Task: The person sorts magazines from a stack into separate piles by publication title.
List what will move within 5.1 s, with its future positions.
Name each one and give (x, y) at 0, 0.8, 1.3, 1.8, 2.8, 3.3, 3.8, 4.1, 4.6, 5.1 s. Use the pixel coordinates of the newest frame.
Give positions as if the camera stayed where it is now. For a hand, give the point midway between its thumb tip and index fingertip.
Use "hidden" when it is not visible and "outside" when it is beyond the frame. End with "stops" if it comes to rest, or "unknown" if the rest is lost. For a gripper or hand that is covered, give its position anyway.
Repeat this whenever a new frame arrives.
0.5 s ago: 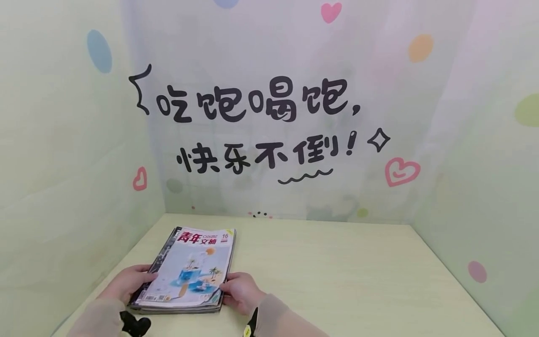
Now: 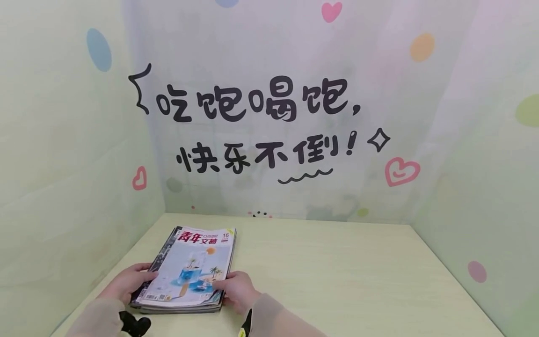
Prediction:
white magazine with red title: (190, 267) (214, 261) (250, 254) (278, 249) (289, 246) (290, 247) (289, 254) (290, 259) (290, 261) (290, 266)
magazine stack with dark cover: (170, 270) (195, 264) (235, 257) (266, 252) (278, 249) (279, 250) hidden hidden hidden hidden
left hand: (149, 267) (172, 263) (210, 257) (238, 251) (249, 245) (255, 252) (255, 265) (254, 269) (253, 271) (252, 276)
right hand: (208, 279) (236, 275) (272, 267) (299, 262) (311, 256) (308, 259) (311, 272) (312, 274) (313, 277) (314, 280)

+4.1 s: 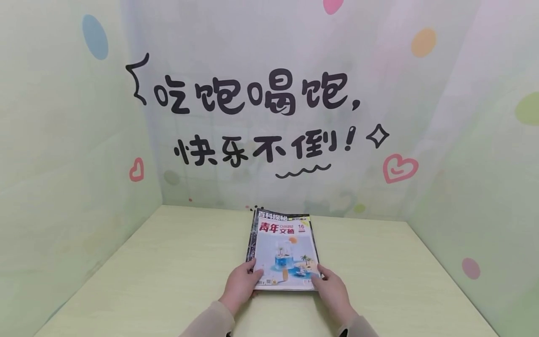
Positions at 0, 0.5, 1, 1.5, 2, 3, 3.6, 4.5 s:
white magazine with red title: (286, 254) (286, 256) (286, 261) (288, 257) (311, 246) (348, 247) stops
left hand: (250, 263) (248, 265) (247, 270) (251, 268) (277, 255) (323, 270) (327, 268) (273, 249)
right hand: (307, 269) (309, 272) (309, 275) (313, 274) (336, 265) (372, 264) (376, 264) (331, 255)

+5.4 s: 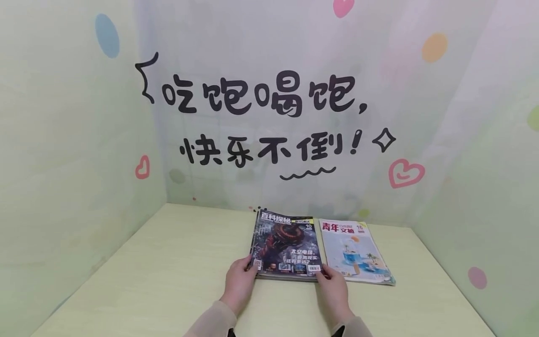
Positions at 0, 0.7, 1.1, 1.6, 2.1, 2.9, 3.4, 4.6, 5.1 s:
dark science magazine: (286, 245) (286, 244) (286, 245) (284, 247) (284, 252) (281, 250) (256, 240) (212, 239) (209, 239)
left hand: (245, 258) (246, 260) (245, 260) (243, 264) (242, 266) (239, 265) (213, 257) (165, 253) (157, 255)
right hand: (311, 267) (310, 267) (311, 268) (310, 272) (311, 274) (306, 273) (279, 260) (227, 256) (217, 264)

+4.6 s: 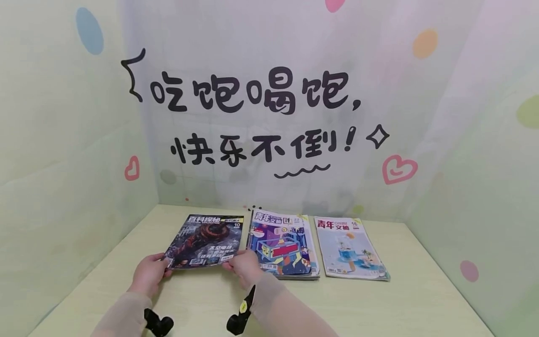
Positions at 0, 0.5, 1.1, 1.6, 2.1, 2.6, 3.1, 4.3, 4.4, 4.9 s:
colorful purple cartoon magazine: (282, 244) (282, 244) (282, 244) (282, 244) (282, 244) (281, 245) (279, 245) (278, 252) (278, 253) (278, 257)
left hand: (158, 257) (150, 259) (161, 251) (206, 249) (233, 256) (239, 260) (240, 260) (239, 268) stops
right hand: (222, 258) (212, 266) (220, 261) (249, 252) (290, 250) (302, 261) (300, 265) (300, 272) stops

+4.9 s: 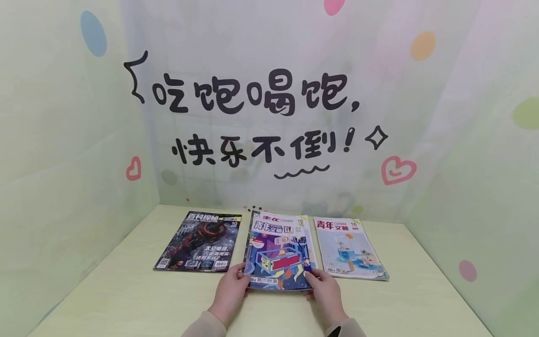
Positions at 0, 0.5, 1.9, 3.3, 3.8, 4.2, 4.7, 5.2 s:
colorful purple cartoon magazine: (278, 255) (278, 259) (327, 253) (351, 255) stops
white magazine with red title: (280, 216) (280, 216) (280, 216) (280, 216) (280, 216) (280, 216) (280, 216) (285, 245)
left hand: (238, 268) (238, 271) (288, 269) (321, 280) (310, 280) (282, 265) (250, 259) (247, 263)
right hand: (300, 271) (300, 274) (352, 273) (377, 274) (362, 263) (326, 262) (307, 264) (306, 266)

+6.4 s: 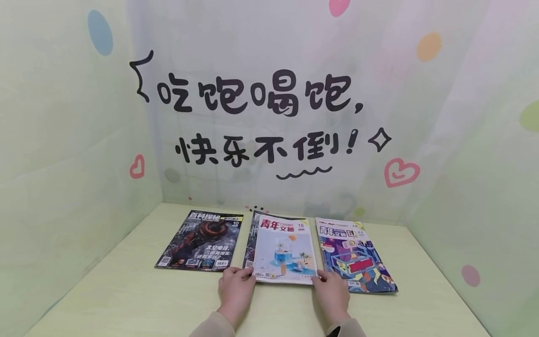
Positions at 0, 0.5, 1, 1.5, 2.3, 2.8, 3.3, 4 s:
white magazine with red title: (284, 249) (284, 251) (282, 255) (282, 258) (283, 257) (303, 254) (337, 254) (356, 269)
left hand: (246, 270) (244, 269) (242, 270) (243, 271) (245, 272) (267, 270) (302, 265) (326, 289)
right hand: (307, 272) (306, 275) (305, 278) (304, 277) (305, 276) (327, 276) (362, 276) (384, 288)

